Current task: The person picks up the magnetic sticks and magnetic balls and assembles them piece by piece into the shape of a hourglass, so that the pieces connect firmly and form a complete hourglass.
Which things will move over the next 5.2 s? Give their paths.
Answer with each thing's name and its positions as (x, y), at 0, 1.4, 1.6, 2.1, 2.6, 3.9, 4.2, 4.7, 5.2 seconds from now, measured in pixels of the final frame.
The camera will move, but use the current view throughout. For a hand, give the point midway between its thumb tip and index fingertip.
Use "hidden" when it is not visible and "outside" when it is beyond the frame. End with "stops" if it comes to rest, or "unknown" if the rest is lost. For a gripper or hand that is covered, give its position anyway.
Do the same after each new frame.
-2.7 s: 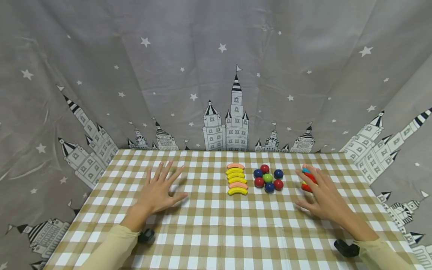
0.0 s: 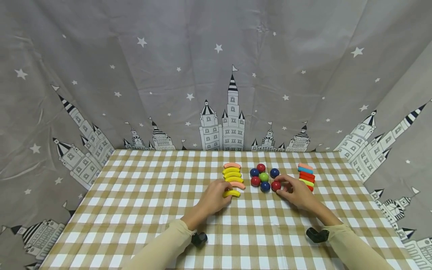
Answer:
yellow curved magnetic stick: (232, 193) (231, 196) (231, 197) (232, 199) (230, 200) (229, 200) (225, 200) (218, 201) (213, 201)
red magnetic ball: (275, 186) (258, 199) (253, 198) (244, 199) (242, 200) (240, 199) (237, 198) (229, 199) (224, 198)
left hand: (224, 195) (225, 195) (226, 197) (225, 200) (228, 199) (226, 200) (222, 199) (214, 200) (209, 200)
right hand: (267, 186) (249, 199) (244, 198) (235, 198) (233, 199) (232, 197) (235, 191) (232, 186) (229, 186)

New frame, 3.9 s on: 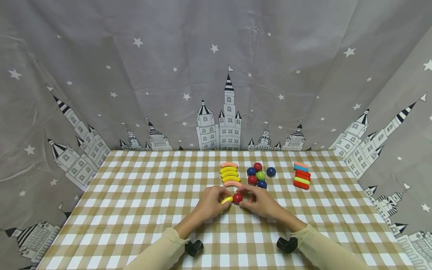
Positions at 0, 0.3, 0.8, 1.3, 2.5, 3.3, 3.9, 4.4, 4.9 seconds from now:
yellow curved magnetic stick: (226, 200) (223, 200) (215, 200) (210, 200) (211, 200) (211, 200) (211, 200) (214, 202) (216, 207)
red magnetic ball: (238, 198) (234, 197) (226, 198) (221, 197) (221, 197) (222, 197) (221, 197) (224, 197) (226, 197)
pink curved magnetic stick: (232, 183) (232, 183) (233, 183) (232, 184) (243, 195) stops
left hand: (223, 199) (219, 198) (211, 199) (206, 199) (207, 199) (207, 199) (211, 196) (217, 196) (220, 196)
right hand: (230, 197) (232, 190) (230, 185) (227, 185) (232, 194) stops

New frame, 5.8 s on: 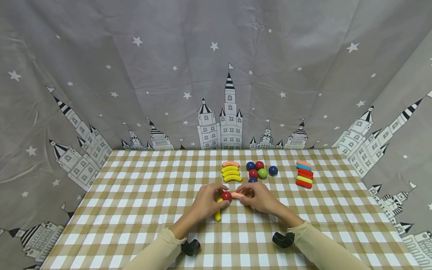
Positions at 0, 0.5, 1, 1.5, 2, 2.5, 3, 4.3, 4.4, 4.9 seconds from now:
yellow curved magnetic stick: (218, 210) (218, 210) (219, 213) (224, 218) (224, 219) (224, 219) (224, 220) (226, 224) stops
blue magnetic ball: (252, 181) (252, 181) (252, 181) (252, 181) (251, 185) (252, 188) (255, 190) (257, 193) stops
left hand: (221, 196) (221, 196) (221, 197) (221, 200) (220, 201) (220, 202) (222, 200) (228, 196) (228, 196) (234, 194)
right hand: (229, 195) (230, 196) (236, 199) (246, 186) (244, 183) (244, 186) (246, 188) (248, 190) stops

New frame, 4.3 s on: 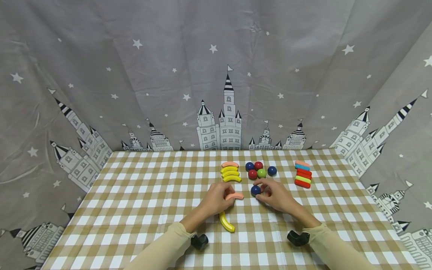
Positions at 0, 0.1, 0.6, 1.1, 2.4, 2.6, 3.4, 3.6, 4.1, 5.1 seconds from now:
red magnetic ball: hidden hidden hidden (223, 210) (222, 212) (222, 212) (219, 214) (218, 215) (215, 218) (214, 218)
pink curved magnetic stick: (234, 196) (234, 196) (235, 196) (231, 195) (228, 195) (227, 195) (222, 197) (220, 197) stops
blue magnetic ball: (256, 191) (256, 191) (256, 192) (255, 193) (240, 193) (239, 193) (234, 193) (232, 194) (227, 193) (226, 193)
left hand: (228, 196) (228, 196) (234, 194) (230, 194) (226, 193) (225, 193) (219, 194) (218, 194) (213, 195) (220, 193)
right hand: (247, 190) (247, 191) (247, 191) (247, 192) (231, 192) (230, 192) (226, 192) (229, 188) (229, 183) (230, 184)

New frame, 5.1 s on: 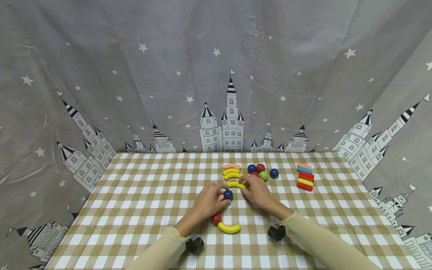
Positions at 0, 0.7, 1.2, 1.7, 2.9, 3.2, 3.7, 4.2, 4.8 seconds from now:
yellow curved magnetic stick: (229, 229) (231, 230) (232, 230) (232, 230) (235, 228) stops
yellow curved magnetic stick: (236, 184) (255, 194) (255, 193) (256, 192) (249, 192) (246, 192) (242, 192) stops
right hand: (232, 186) (249, 195) (245, 192) (246, 192) (239, 191) (236, 191) (234, 193) (233, 193) (240, 189)

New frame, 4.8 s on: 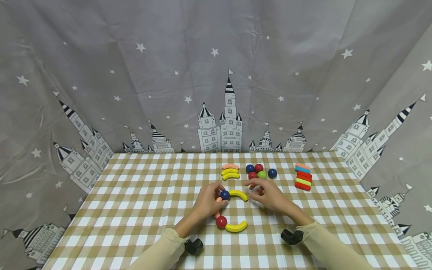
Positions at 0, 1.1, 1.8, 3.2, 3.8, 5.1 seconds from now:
red magnetic ball: (221, 222) (223, 224) (224, 225) (227, 229) (228, 231) (230, 232)
pink curved magnetic stick: (217, 208) (217, 210) (217, 211) (217, 217) (218, 219) (217, 221)
blue magnetic ball: (272, 173) (272, 173) (273, 174) (275, 176) (266, 191) (250, 199)
right hand: (239, 189) (261, 171) (262, 173) (266, 175) (256, 191) (242, 198)

